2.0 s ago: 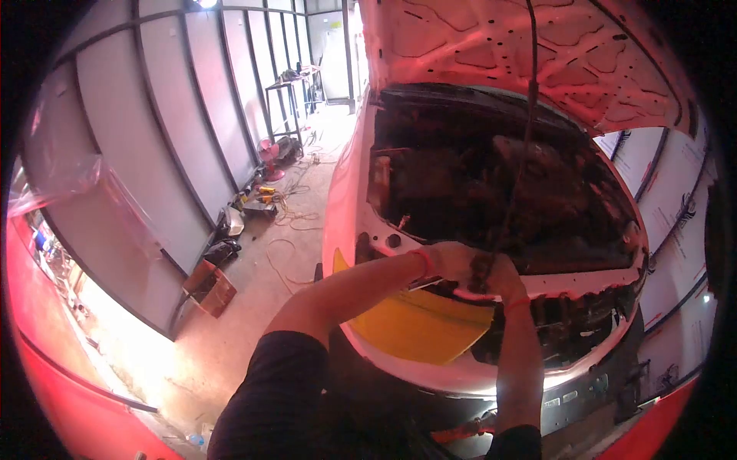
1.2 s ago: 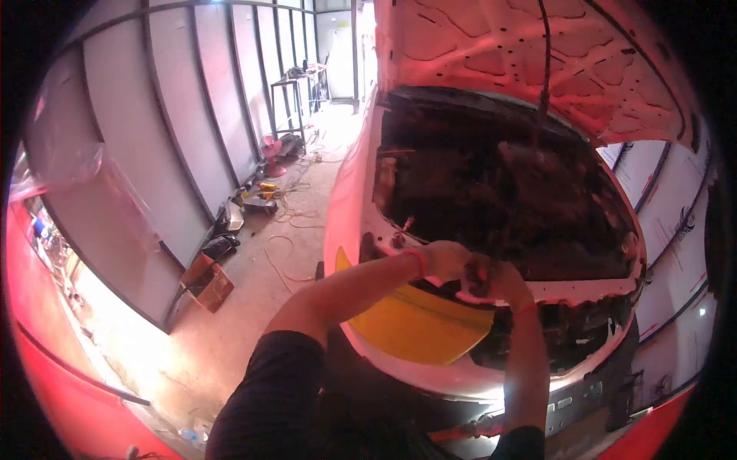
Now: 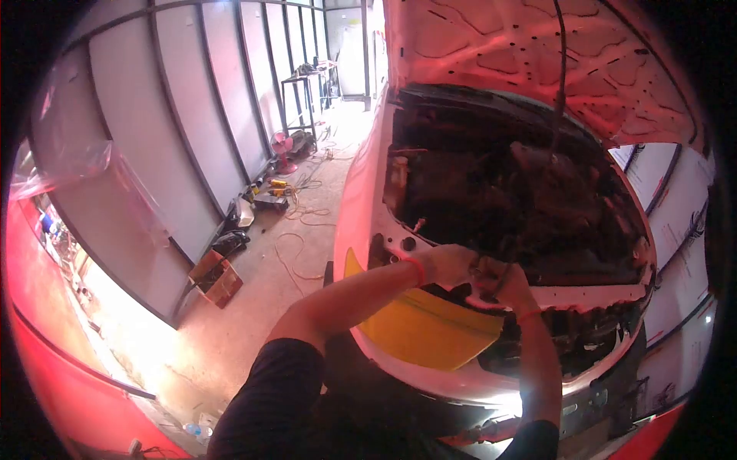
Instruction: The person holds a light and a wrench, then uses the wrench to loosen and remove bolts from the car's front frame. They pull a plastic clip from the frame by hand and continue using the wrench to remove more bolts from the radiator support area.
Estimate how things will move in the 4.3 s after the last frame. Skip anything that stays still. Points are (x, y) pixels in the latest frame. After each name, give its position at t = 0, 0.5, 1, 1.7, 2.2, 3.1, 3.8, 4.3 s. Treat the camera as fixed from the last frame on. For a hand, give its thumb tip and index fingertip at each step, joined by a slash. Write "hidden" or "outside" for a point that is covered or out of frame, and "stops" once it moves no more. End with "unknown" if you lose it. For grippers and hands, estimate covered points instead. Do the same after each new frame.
silver offset ring wrench: (454, 274) (448, 242) (449, 244) hidden hidden (450, 246) hidden hidden
left hand: (471, 273)/(469, 268) (485, 280)/(488, 273) (484, 279)/(496, 267) (484, 282)/(498, 269) (481, 282)/(492, 271) (484, 286)/(500, 269) (484, 286)/(502, 279) (487, 285)/(500, 265)

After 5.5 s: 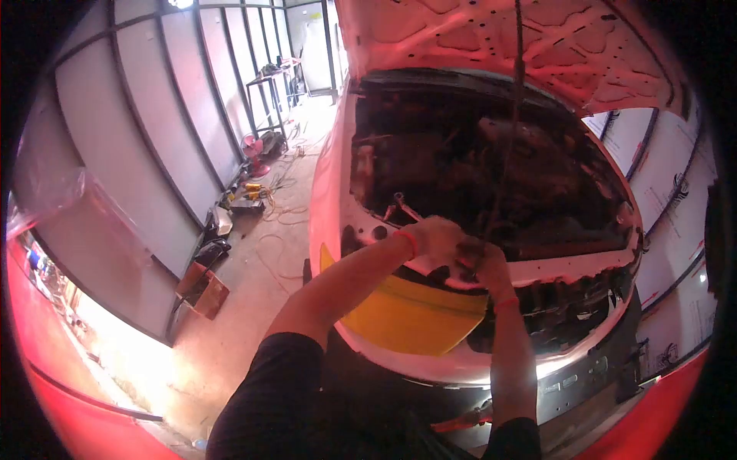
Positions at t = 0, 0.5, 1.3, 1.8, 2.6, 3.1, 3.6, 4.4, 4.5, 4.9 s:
silver offset ring wrench: (425, 224) (423, 225) (420, 239) (417, 237) (411, 244) (420, 235) (458, 253) hidden hidden hidden
left hand: (457, 265)/(456, 251) (454, 258)/(468, 246) (461, 268)/(467, 245) (457, 263)/(463, 251) (446, 250)/(438, 239) (442, 249)/(443, 239) (472, 259)/(476, 252) (465, 253)/(463, 244) (465, 255)/(463, 244) (474, 264)/(472, 244)
right hand: (464, 251)/(461, 242) (464, 252)/(460, 242) (468, 249)/(464, 243) (467, 253)/(463, 243) (456, 256)/(456, 249) (460, 265)/(459, 254) (485, 237)/(495, 222) (467, 265)/(465, 243) stops

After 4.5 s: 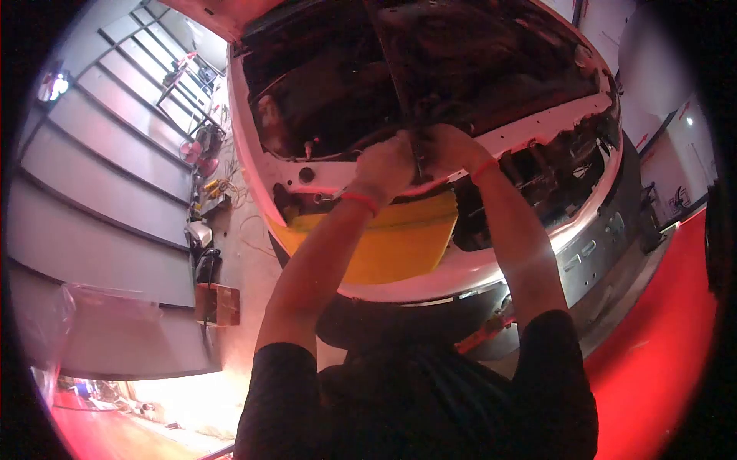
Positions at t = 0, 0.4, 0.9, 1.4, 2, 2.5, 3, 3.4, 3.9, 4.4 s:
silver offset ring wrench: hidden hidden (346, 205) (364, 329) stops
small brownish fluid reservoir with cap: (423, 149) (420, 149) (407, 148) (403, 147) (408, 142) (389, 140) (406, 135) (401, 141) (400, 143) (406, 142)
left hand: (409, 154)/(402, 144) (423, 160)/(410, 140) (370, 200)/(368, 192) (393, 316)/(394, 308) (397, 315)/(399, 312) (383, 306)/(384, 299) (387, 156)/(387, 152) (384, 156)/(384, 151) (397, 133)/(391, 137) (404, 137)/(402, 140)
right hand: (417, 162)/(402, 139) (419, 161)/(406, 137) (409, 138)/(415, 136) (434, 114)/(434, 99) (422, 142)/(415, 126) (384, 131)/(393, 129) (404, 122)/(406, 121) (404, 134)/(402, 126) (418, 149)/(400, 125) (415, 154)/(400, 133)

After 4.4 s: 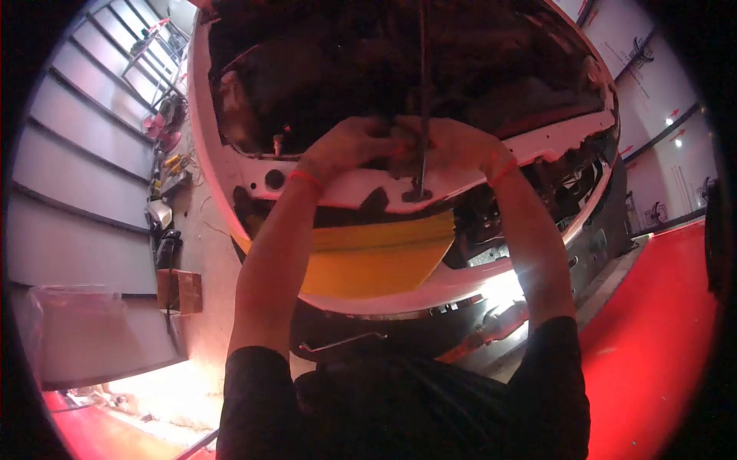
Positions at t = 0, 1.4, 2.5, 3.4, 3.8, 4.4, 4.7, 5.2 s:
left hand: (400, 140)/(395, 139) (373, 161)/(367, 154) (383, 167)/(393, 164) (356, 128)/(362, 115) (356, 121)/(355, 102) (400, 169)/(410, 156) (405, 172)/(414, 158) (399, 175)/(404, 163)
right hand: (410, 160)/(393, 131) (400, 146)/(387, 147) (383, 129)/(378, 114) (388, 133)/(389, 118) (387, 146)/(388, 121) (401, 117)/(393, 114) (400, 118)/(392, 116) (398, 128)/(392, 119)

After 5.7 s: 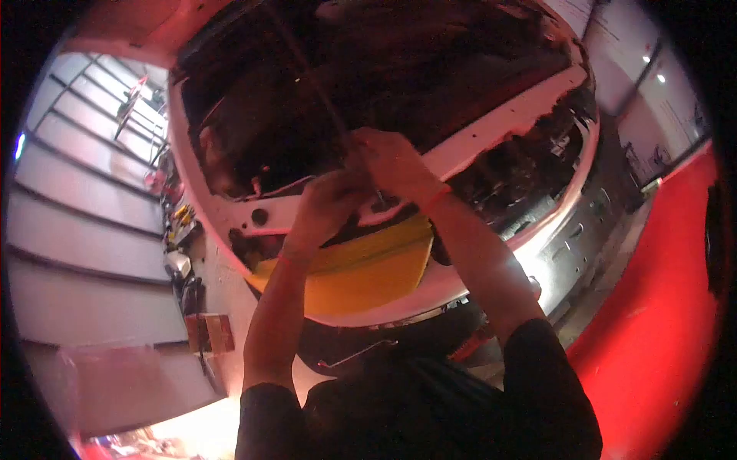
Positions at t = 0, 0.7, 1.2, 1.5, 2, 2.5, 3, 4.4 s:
left hand: (363, 196)/(366, 182) (367, 195)/(370, 183) (368, 194)/(369, 178) (366, 187)/(360, 162) (363, 192)/(364, 178) (370, 196)/(369, 179) (361, 191)/(361, 170) (355, 154)/(357, 172)
right hand: (353, 145)/(347, 138) (356, 145)/(352, 138) (357, 149)/(350, 137) (356, 141)/(351, 136) (358, 144)/(351, 135) (353, 146)/(348, 140) (358, 141)/(349, 136) (414, 150)/(401, 147)

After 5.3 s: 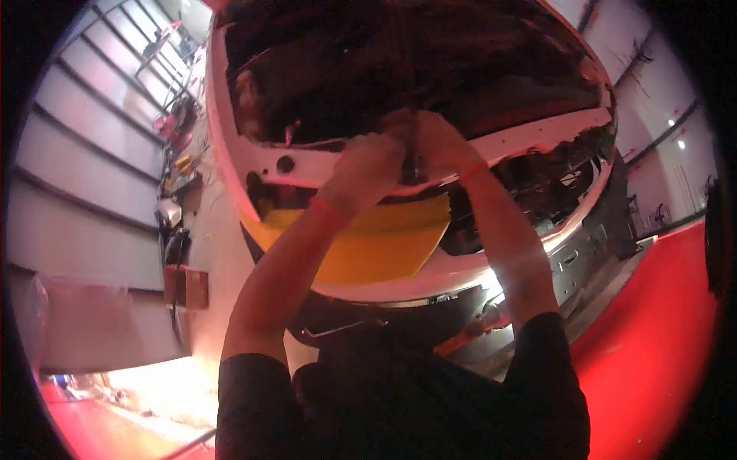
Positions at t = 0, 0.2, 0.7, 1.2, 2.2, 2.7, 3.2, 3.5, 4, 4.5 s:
left hand: (401, 158)/(389, 148) (374, 187)/(375, 167) (340, 294)/(328, 285) (323, 288)/(320, 281) (409, 163)/(418, 158) (410, 164)/(420, 155) (410, 164)/(414, 157) (410, 158)/(410, 151) (419, 171)/(416, 161) (407, 165)/(414, 157)
right hand: (397, 139)/(389, 129) (400, 152)/(398, 139) (393, 137)/(402, 135) (399, 121)/(400, 124) (401, 129)/(394, 117) (400, 119)/(394, 116) (400, 118)/(394, 115) (401, 112)/(397, 117) (401, 116)/(397, 115) (402, 121)/(398, 109)

